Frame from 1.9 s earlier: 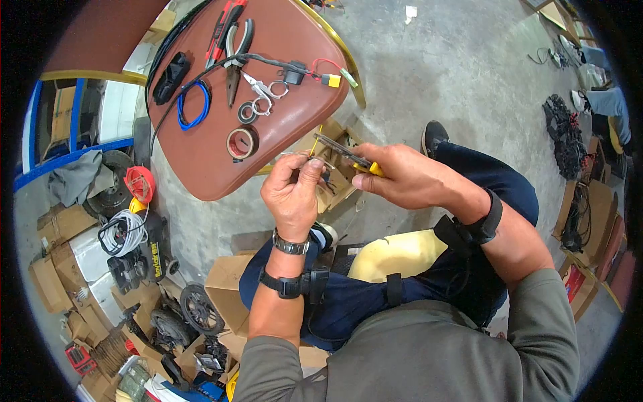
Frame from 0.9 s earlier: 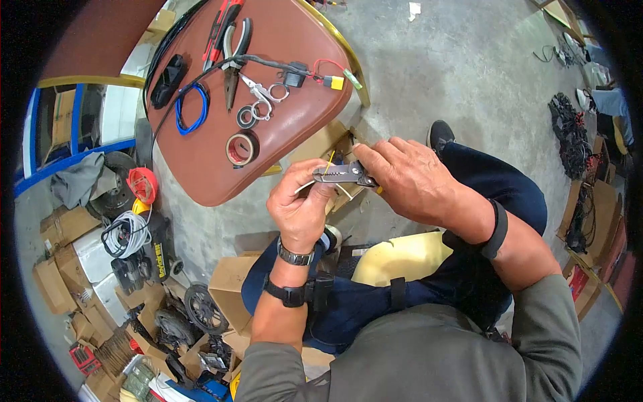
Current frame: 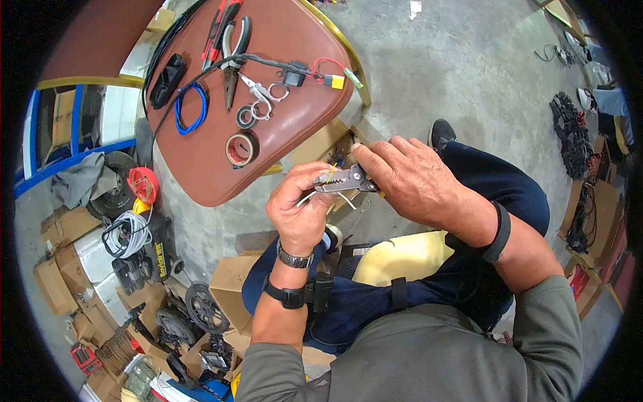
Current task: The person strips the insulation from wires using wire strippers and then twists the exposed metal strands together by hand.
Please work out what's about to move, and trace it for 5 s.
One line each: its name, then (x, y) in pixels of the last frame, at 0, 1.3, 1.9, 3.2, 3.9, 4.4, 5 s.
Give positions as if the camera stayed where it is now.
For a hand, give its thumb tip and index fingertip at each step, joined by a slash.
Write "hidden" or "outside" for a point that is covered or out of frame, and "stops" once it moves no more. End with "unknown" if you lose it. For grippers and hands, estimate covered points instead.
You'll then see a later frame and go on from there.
short black cable with blue connector and exposed wires: (325, 189) (333, 195) (337, 197) (340, 186) (333, 183) stops
left hand: (341, 187)/(328, 172) (349, 191)/(337, 176) (352, 193)/(341, 180) (349, 186)/(343, 171) (351, 182)/(337, 182) stops
right hand: (380, 178)/(364, 149) (373, 183)/(359, 156) (374, 185)/(360, 158) (380, 186)/(365, 167) (356, 197)/(365, 184) stops

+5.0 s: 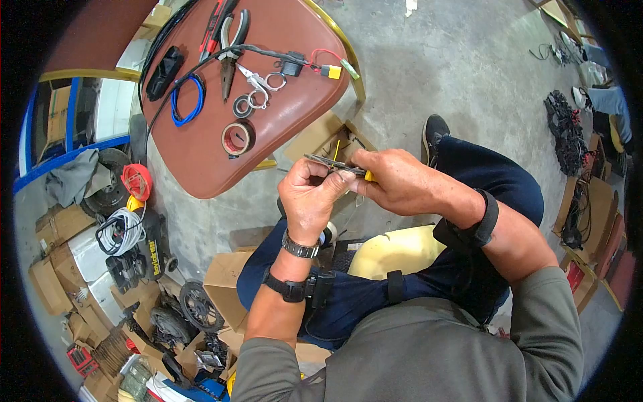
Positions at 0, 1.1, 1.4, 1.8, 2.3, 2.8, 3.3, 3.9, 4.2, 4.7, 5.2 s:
yellow-handled wire strippers: (354, 170) (353, 168) (355, 161) (357, 163) (360, 164) (357, 166) (358, 166) (358, 164) (358, 165) (359, 159) (360, 142)
short black cable with blue connector and exposed wires: (331, 172) (327, 169) (331, 163) (334, 164) (337, 165) (333, 167) (333, 167) (329, 169) (327, 170) (313, 178) (324, 180)
left hand: (347, 173)/(333, 176) (344, 170)/(332, 168) (335, 165)/(335, 165) (337, 168)/(333, 167) (342, 169)/(334, 163) (341, 169)/(333, 171) (344, 170)/(334, 171) (342, 168)/(329, 173) (345, 167)/(327, 174) (341, 164)/(328, 176) (349, 170)/(337, 174)
right hand: (354, 187)/(364, 174) (352, 188)/(362, 172) (359, 180)/(365, 166) (371, 182)/(371, 170) (376, 179)/(378, 168) (365, 184)/(372, 173) (366, 183)/(372, 173) (366, 181)/(373, 173) (366, 181)/(375, 173) (365, 176)/(373, 166) (354, 173)/(353, 147)

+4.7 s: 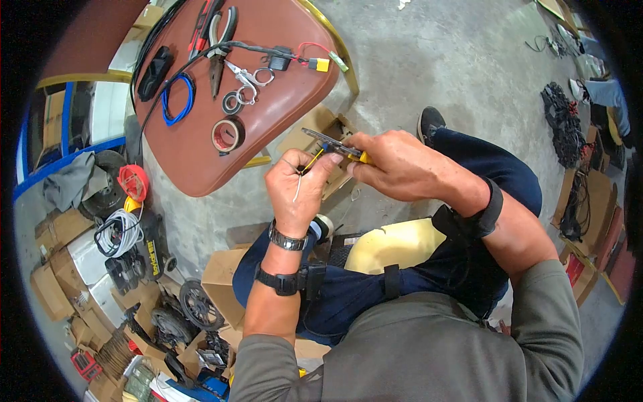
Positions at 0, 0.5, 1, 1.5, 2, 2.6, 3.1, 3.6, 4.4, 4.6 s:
yellow-handled wire strippers: (350, 152) (349, 135) (362, 108) (364, 117) (360, 131) (357, 143) (353, 153) stops
short black cable with blue connector and exposed wires: (303, 172) (315, 174) (329, 169) (314, 153) (304, 149) (312, 153) (324, 155) stops
left hand: (331, 157)/(319, 170) (340, 163)/(328, 168) (344, 170)/(345, 158) (321, 154)/(321, 142) (309, 149)/(308, 139) (317, 154)/(315, 144) (331, 159)/(326, 155) stops
right hand: (356, 169)/(364, 158) (344, 166)/(343, 139) (360, 136)/(352, 117) (362, 136)/(361, 119) (359, 150)/(360, 131) (358, 162)/(359, 145) (355, 170)/(356, 154) (354, 172)/(355, 155) (350, 171)/(356, 159) (353, 167)/(358, 152)

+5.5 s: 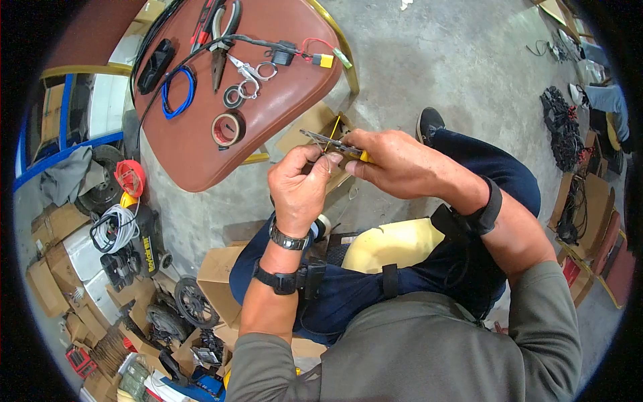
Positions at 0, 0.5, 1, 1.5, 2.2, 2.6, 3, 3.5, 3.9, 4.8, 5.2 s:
yellow-handled wire strippers: (350, 151) (346, 154) (346, 154) (346, 155) (347, 152) (354, 137) (360, 169) (353, 173) (346, 145) (346, 125) (350, 129)
short black cable with blue connector and exposed wires: (320, 157) (316, 162) (315, 162) (313, 164) (309, 167) (306, 170) (272, 178) (271, 182) (305, 172) (317, 134) (321, 134)
left hand: (333, 156)/(326, 157) (333, 155)/(323, 163) (333, 156)/(321, 166) (332, 156)/(318, 170) (331, 153)/(315, 176) (334, 155)/(315, 180) (292, 149)/(289, 164) (293, 160)/(288, 164) (316, 173)/(316, 159) (290, 112)/(291, 94) (306, 111)/(309, 100)
right hand: (352, 167)/(360, 154) (347, 171)/(359, 158) (349, 170)/(350, 153) (347, 170)/(348, 152) (346, 166)/(350, 149) (347, 157)/(354, 142) (366, 184)/(373, 171) (359, 187)/(366, 177) (332, 168)/(337, 155) (328, 145)/(316, 128) (335, 148)/(329, 138)

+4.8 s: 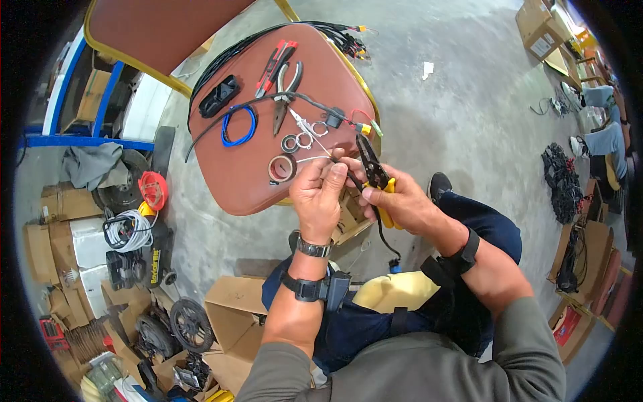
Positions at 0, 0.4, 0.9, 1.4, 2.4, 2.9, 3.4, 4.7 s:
yellow-handled wire strippers: (377, 180) (379, 183) (373, 199) (371, 193) (375, 193) (375, 150) (320, 78) (333, 85)
short black cable with blue connector and exposed wires: (357, 184) (358, 184) (350, 185) (349, 187) (347, 177) (329, 186) (308, 202) (366, 185)
left hand: (342, 164)/(343, 152) (352, 165)/(353, 158) (337, 160)/(344, 154) (339, 163)/(346, 158) (344, 166)/(342, 160) (326, 172)/(326, 168) (310, 184)/(310, 179) (380, 184)/(371, 179)
right hand: (363, 193)/(354, 179) (366, 197)/(362, 189) (361, 214)/(359, 203) (362, 207)/(360, 197) (364, 208)/(364, 193) (379, 163)/(360, 137) (325, 90)/(324, 70) (403, 154)/(394, 135)

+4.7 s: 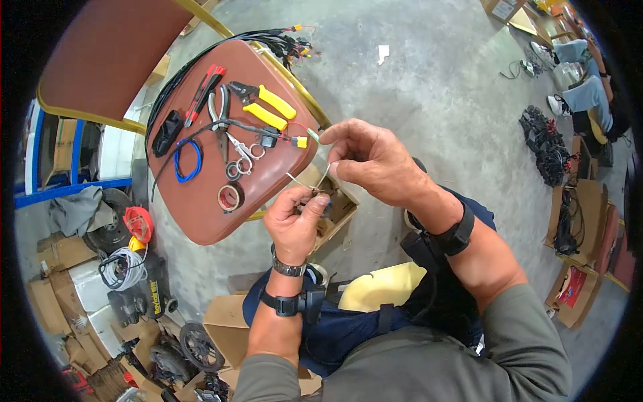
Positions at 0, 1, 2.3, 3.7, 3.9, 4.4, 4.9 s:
short black cable with blue connector and exposed wires: (309, 202) (305, 205) (300, 209) (304, 209) (302, 214) (304, 209) (306, 206)
left hand: (324, 198)/(314, 194) (301, 188)/(306, 183) (304, 191)/(304, 190) (305, 187)/(304, 189) (302, 186)/(303, 190) (302, 187)/(302, 184) (307, 189)/(301, 186)
right hand: (335, 167)/(323, 147) (314, 163)/(296, 139) (329, 171)/(307, 162) (318, 170)/(294, 149) (317, 172)/(289, 150) (320, 166)/(297, 140) (312, 177)/(299, 141)

